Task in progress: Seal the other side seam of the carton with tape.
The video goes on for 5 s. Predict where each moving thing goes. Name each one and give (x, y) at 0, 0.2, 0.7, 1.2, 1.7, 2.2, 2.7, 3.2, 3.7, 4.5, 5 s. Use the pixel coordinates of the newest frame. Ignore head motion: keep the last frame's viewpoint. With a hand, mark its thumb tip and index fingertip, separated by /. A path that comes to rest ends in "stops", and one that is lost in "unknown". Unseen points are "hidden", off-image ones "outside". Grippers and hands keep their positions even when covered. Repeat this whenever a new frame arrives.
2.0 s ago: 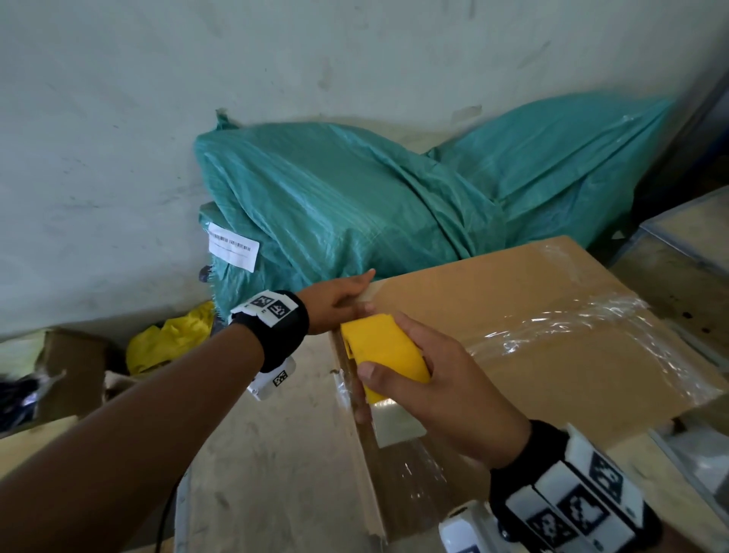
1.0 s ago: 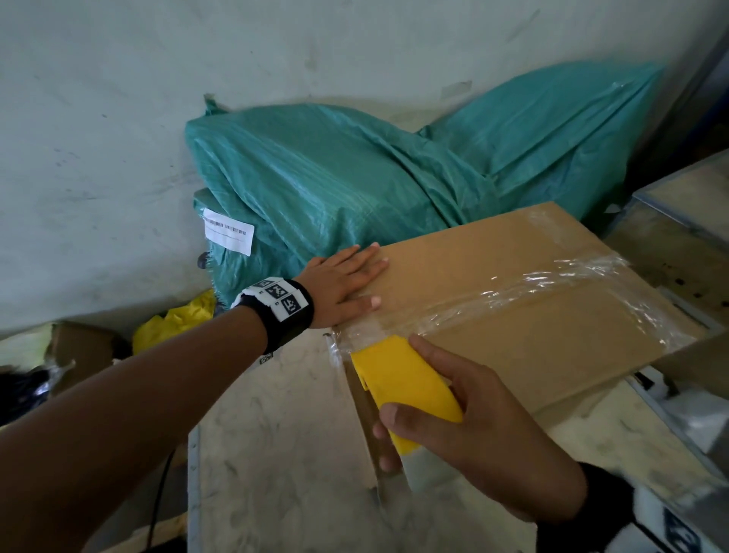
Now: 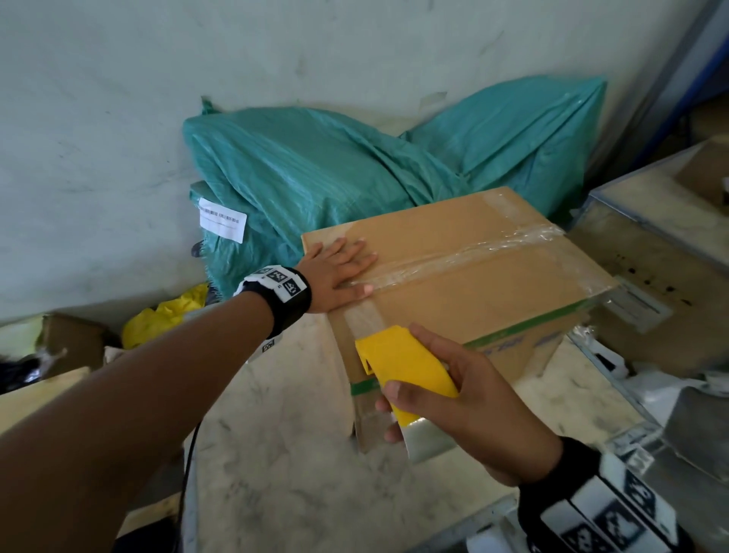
brown cardboard carton: (458, 296) (458, 299) (469, 299) (469, 299) (469, 299) (469, 299) (469, 299) (480, 290) (524, 295) stops
yellow tape dispenser: (406, 376) (409, 384) (417, 389) (446, 451) (438, 430) (452, 451) (451, 428) (464, 432) (483, 415) (486, 418) (488, 420)
left hand: (371, 289)/(376, 253) (377, 295)/(378, 256) (387, 323)/(386, 290) (394, 351)/(387, 289) (395, 351)/(386, 288) (397, 357)/(376, 285) (401, 376)/(370, 294) (408, 376)/(373, 294) (468, 410)/(432, 374) unknown
right hand: (392, 395)/(406, 321) (392, 394)/(411, 324) (401, 403)/(411, 325) (431, 479)/(442, 385) (437, 415)/(430, 404) (448, 439)/(446, 408) (452, 442)/(445, 385) (474, 453)/(451, 387) (510, 450)/(471, 388) unknown

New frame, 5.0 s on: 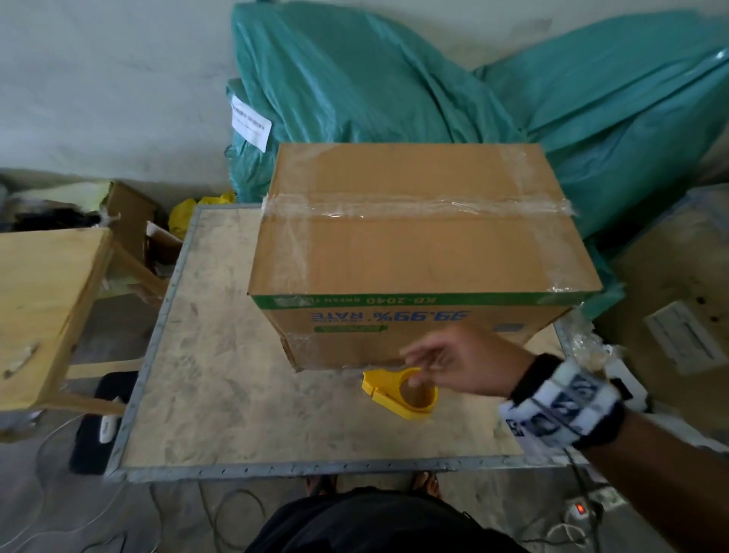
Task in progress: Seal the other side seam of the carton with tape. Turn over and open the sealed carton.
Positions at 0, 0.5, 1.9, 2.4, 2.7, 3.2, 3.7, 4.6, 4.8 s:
brown cardboard carton: (419, 251) (419, 251) (419, 251) (417, 253) (418, 250) (428, 191) (411, 196) (419, 213) (421, 211)

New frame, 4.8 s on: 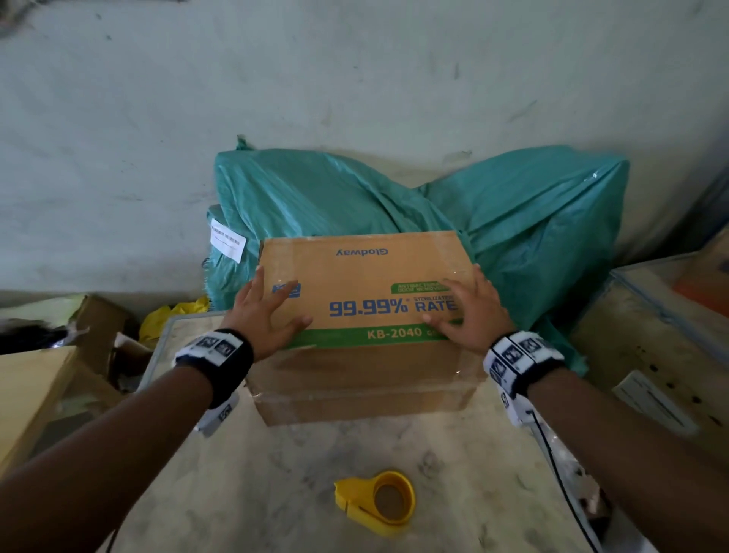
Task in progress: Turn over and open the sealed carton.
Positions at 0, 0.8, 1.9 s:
brown cardboard carton: (367, 322) (364, 272) (363, 332)
left hand: (308, 317)/(290, 279) (301, 325)/(257, 266) (285, 352)/(236, 291)
right hand: (424, 318)/(441, 282) (431, 330)/(464, 258) (441, 343)/(484, 290)

